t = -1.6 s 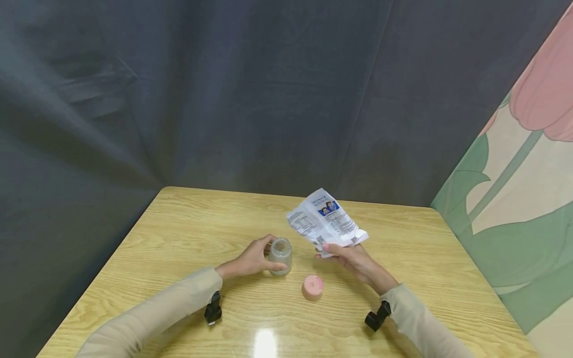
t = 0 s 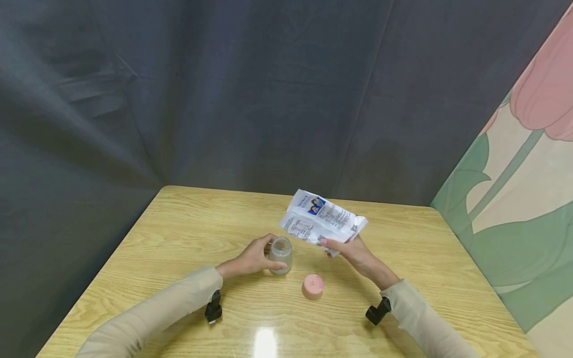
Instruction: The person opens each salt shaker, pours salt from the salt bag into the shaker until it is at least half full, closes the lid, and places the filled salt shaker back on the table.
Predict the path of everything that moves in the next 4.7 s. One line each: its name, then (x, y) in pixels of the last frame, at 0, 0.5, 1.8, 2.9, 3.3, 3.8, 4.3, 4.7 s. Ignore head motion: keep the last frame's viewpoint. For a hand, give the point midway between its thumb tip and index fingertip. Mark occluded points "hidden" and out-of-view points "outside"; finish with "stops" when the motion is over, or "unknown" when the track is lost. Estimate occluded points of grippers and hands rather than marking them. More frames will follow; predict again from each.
white printed salt bag: (322, 221) (323, 220) (317, 222) (312, 223) stops

